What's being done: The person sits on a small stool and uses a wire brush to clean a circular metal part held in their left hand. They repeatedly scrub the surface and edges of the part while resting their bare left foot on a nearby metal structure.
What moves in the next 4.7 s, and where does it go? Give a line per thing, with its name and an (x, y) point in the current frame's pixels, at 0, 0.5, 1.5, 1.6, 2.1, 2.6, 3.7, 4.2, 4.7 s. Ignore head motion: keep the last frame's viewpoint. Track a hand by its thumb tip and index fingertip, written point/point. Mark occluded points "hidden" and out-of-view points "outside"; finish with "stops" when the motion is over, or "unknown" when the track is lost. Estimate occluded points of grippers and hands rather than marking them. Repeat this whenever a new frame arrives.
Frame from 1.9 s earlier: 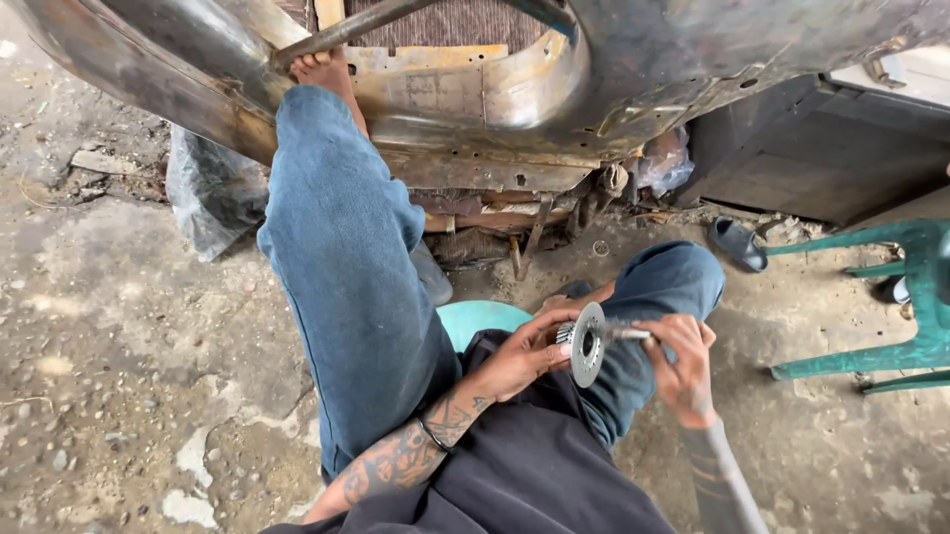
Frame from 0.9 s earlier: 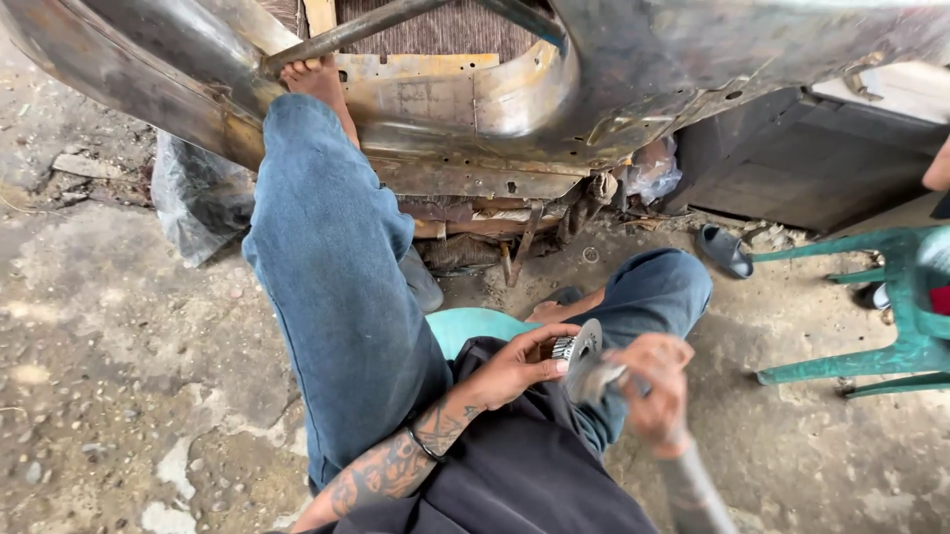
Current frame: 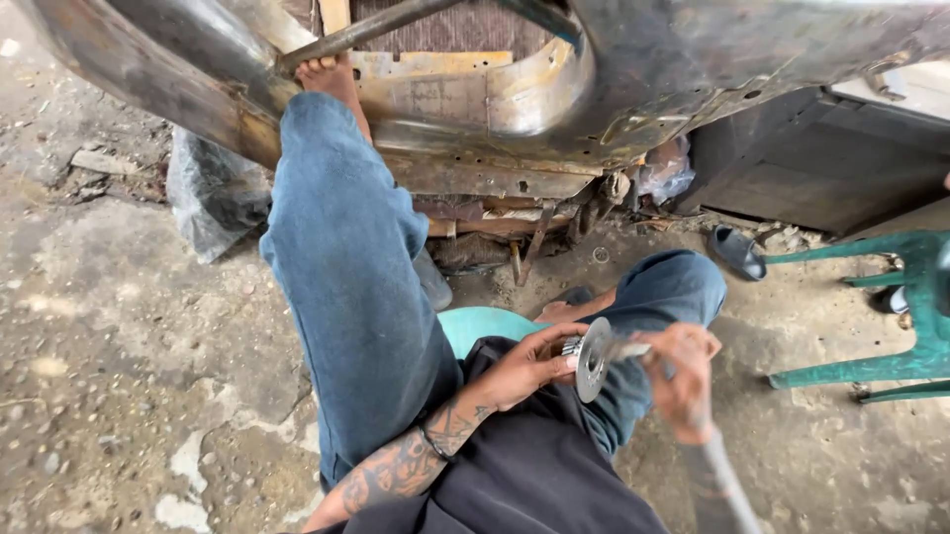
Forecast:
metal gear with round flange: (591, 359) (590, 358) (583, 355) (581, 343) (579, 347) (571, 332) (581, 342) (585, 349) (581, 354)
wire brush: (626, 350) (619, 362) (625, 337) (595, 386) (616, 354) (581, 395) (608, 361) (604, 388) (620, 345)
left hand: (575, 358)/(589, 325) (578, 362)/(591, 324) (567, 359)/(584, 326) (565, 354)/(578, 322) (566, 352)/(576, 313) (555, 339)/(561, 306) (573, 353)/(581, 318) (578, 365)/(584, 321) (570, 361)/(579, 326)
right hand: (638, 350)/(634, 340) (642, 354)/(626, 345) (645, 341)/(636, 335) (621, 376)/(606, 370) (636, 356)/(629, 342) (599, 392)/(589, 376) (618, 362)/(611, 362) (608, 389)/(602, 382) (625, 354)/(628, 350)

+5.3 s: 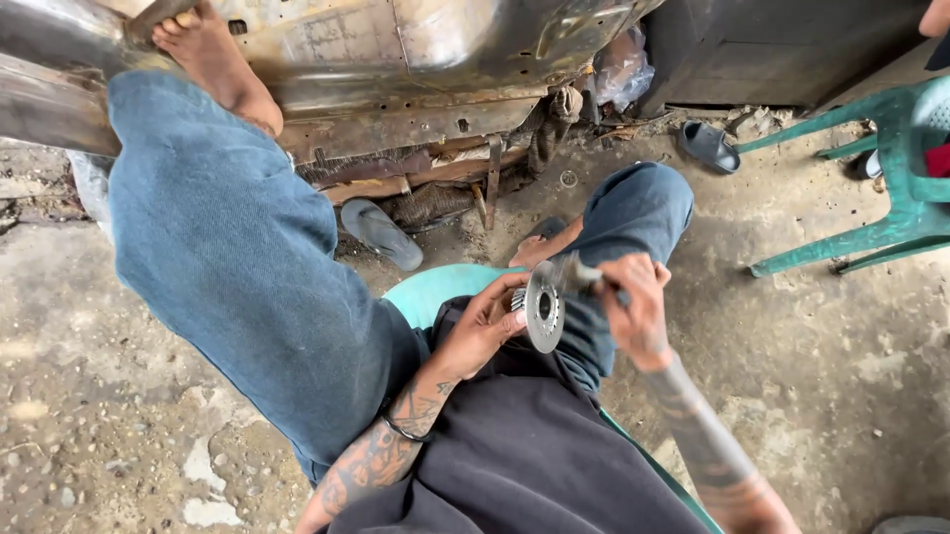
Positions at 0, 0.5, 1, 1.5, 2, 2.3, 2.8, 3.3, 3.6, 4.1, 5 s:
wire brush: (583, 276) (584, 291) (569, 323) (589, 290) (582, 289) (582, 284) (558, 335) (558, 330) (562, 327) (585, 297) (568, 317)
right hand: (594, 281)/(593, 278) (588, 290)/(585, 286) (574, 317)/(575, 308) (601, 294)/(597, 287) (592, 296)/(590, 290) (589, 289)/(588, 284) (569, 329)/(568, 319) (569, 326)/(567, 316) (573, 324)/(573, 315) (594, 300)/(585, 293) (572, 318)/(567, 311)

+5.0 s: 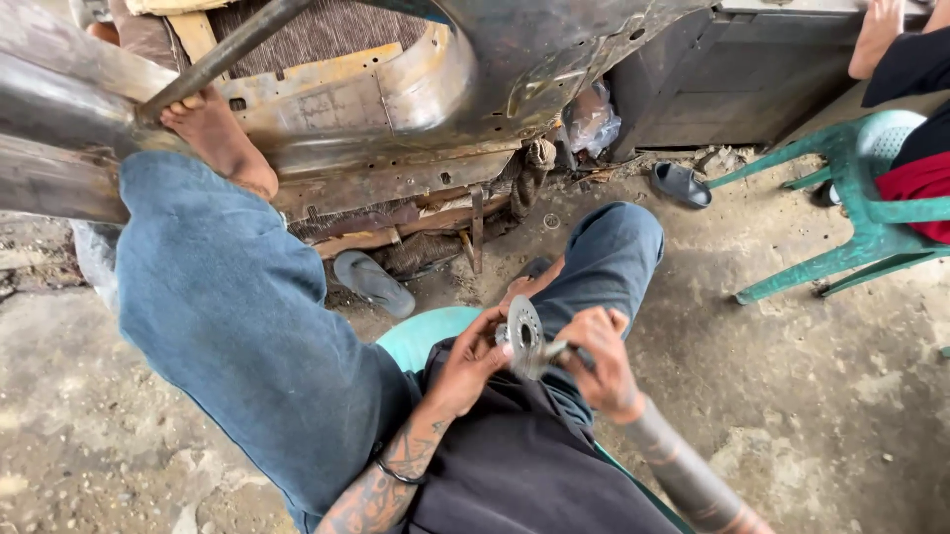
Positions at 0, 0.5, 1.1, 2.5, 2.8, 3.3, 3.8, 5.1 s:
metal gear with round flange: (522, 335) (520, 330) (523, 332) (526, 331) (531, 335) (537, 349) (525, 341) (527, 339)
wire brush: (552, 352) (550, 308) (556, 327) (555, 341) (582, 310) (580, 305) (581, 297) (547, 361)
left hand: (513, 346)/(513, 310) (509, 339)/(506, 305) (516, 343)/(510, 305) (521, 350)/(516, 308) (525, 353)/(521, 309) (530, 373)/(522, 318) (514, 357)/(515, 311) (514, 351)/(515, 314)
right hand: (556, 352)/(551, 346) (558, 315)/(560, 309) (567, 332)/(566, 325) (559, 339)/(561, 334) (593, 316)/(595, 314) (587, 309)/(591, 306) (593, 302)/(594, 297) (556, 356)/(556, 343)

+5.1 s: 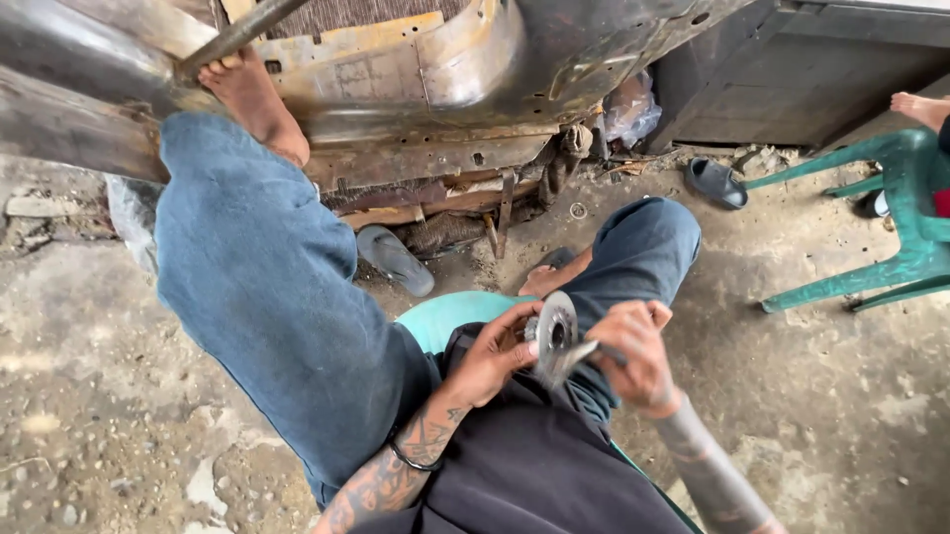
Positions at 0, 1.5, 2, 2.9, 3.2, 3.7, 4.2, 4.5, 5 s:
wire brush: (573, 357) (551, 364) (567, 350) (578, 354) (580, 350) (573, 366) (583, 363) (582, 367) (591, 366)
left hand: (540, 344)/(544, 305) (532, 326)/(550, 313) (533, 327)/(542, 307) (544, 334)/(538, 292) (543, 341)/(538, 300) (541, 345)/(537, 299) (551, 346)/(548, 300) (546, 331)/(551, 299) (551, 347)/(561, 311)

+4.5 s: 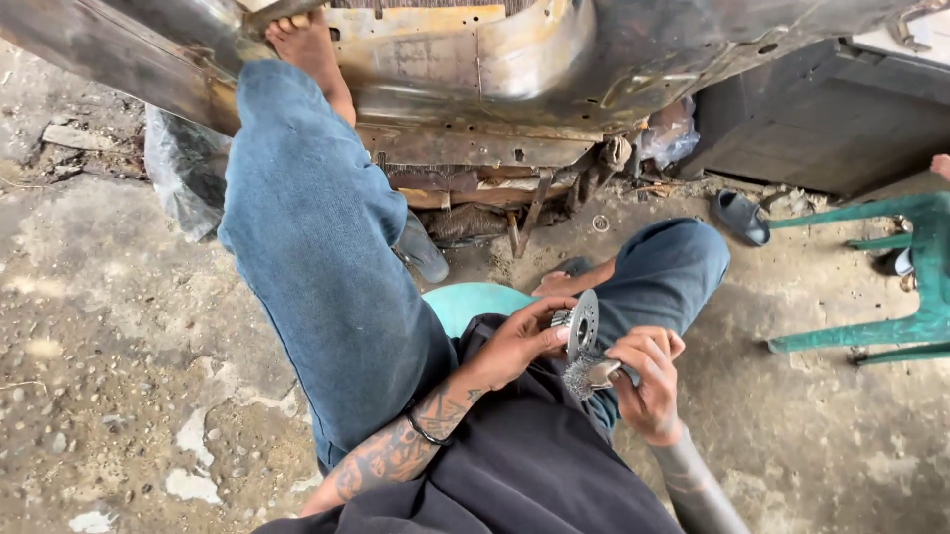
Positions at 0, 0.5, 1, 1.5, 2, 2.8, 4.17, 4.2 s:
wire brush: (600, 372) (610, 373) (613, 333) (614, 339) (574, 378) (605, 340) (613, 318) (614, 324)
right hand: (605, 367)/(606, 357) (618, 366)/(613, 360) (620, 338)/(618, 336) (617, 339)/(614, 335) (589, 368)/(590, 357) (611, 344)/(609, 339) (618, 337)/(616, 332) (621, 332)/(619, 326)

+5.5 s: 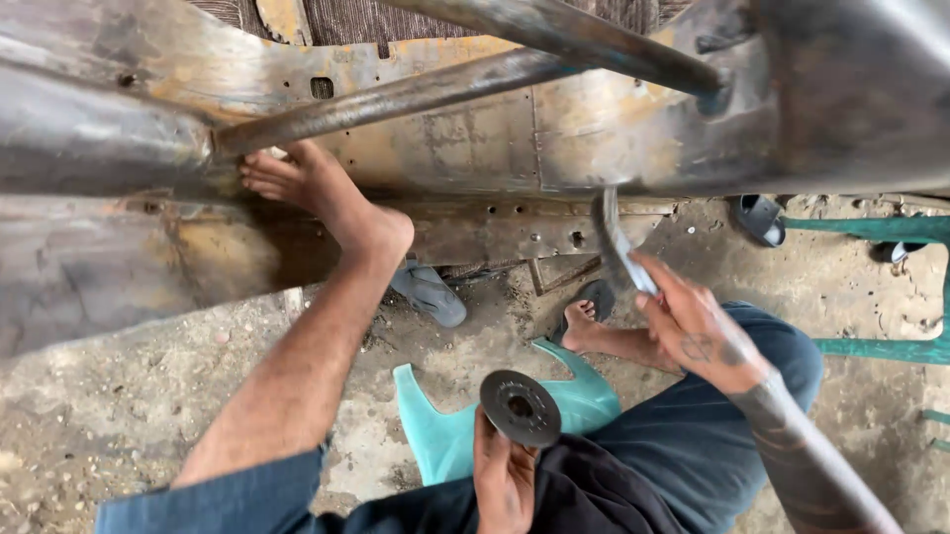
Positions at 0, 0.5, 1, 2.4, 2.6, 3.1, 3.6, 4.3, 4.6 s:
metal gear with round flange: (520, 408) (519, 393) (502, 388) (486, 397) (491, 384) (492, 377) (463, 373) (473, 374) (503, 388)
wire brush: (622, 248) (559, 135) (629, 94) (641, 110) (646, 110) (660, 110) (574, 309) (593, 420) (581, 418)
left hand: (505, 426)/(499, 389) (504, 409)/(497, 378) (487, 415)/(468, 383) (469, 425)/(452, 386) (474, 403)/(468, 380) (475, 394)/(467, 364) (469, 391)/(443, 366) (358, 237)/(330, 248) (352, 237)/(302, 258)
right hand: (643, 300)/(633, 246) (589, 167)/(572, 124) (592, 158)/(592, 96) (626, 158)/(642, 105) (635, 74)/(631, 71) (653, 200)/(670, 119) (617, 341)/(592, 310) (626, 433)/(601, 403) (629, 423)/(602, 404)

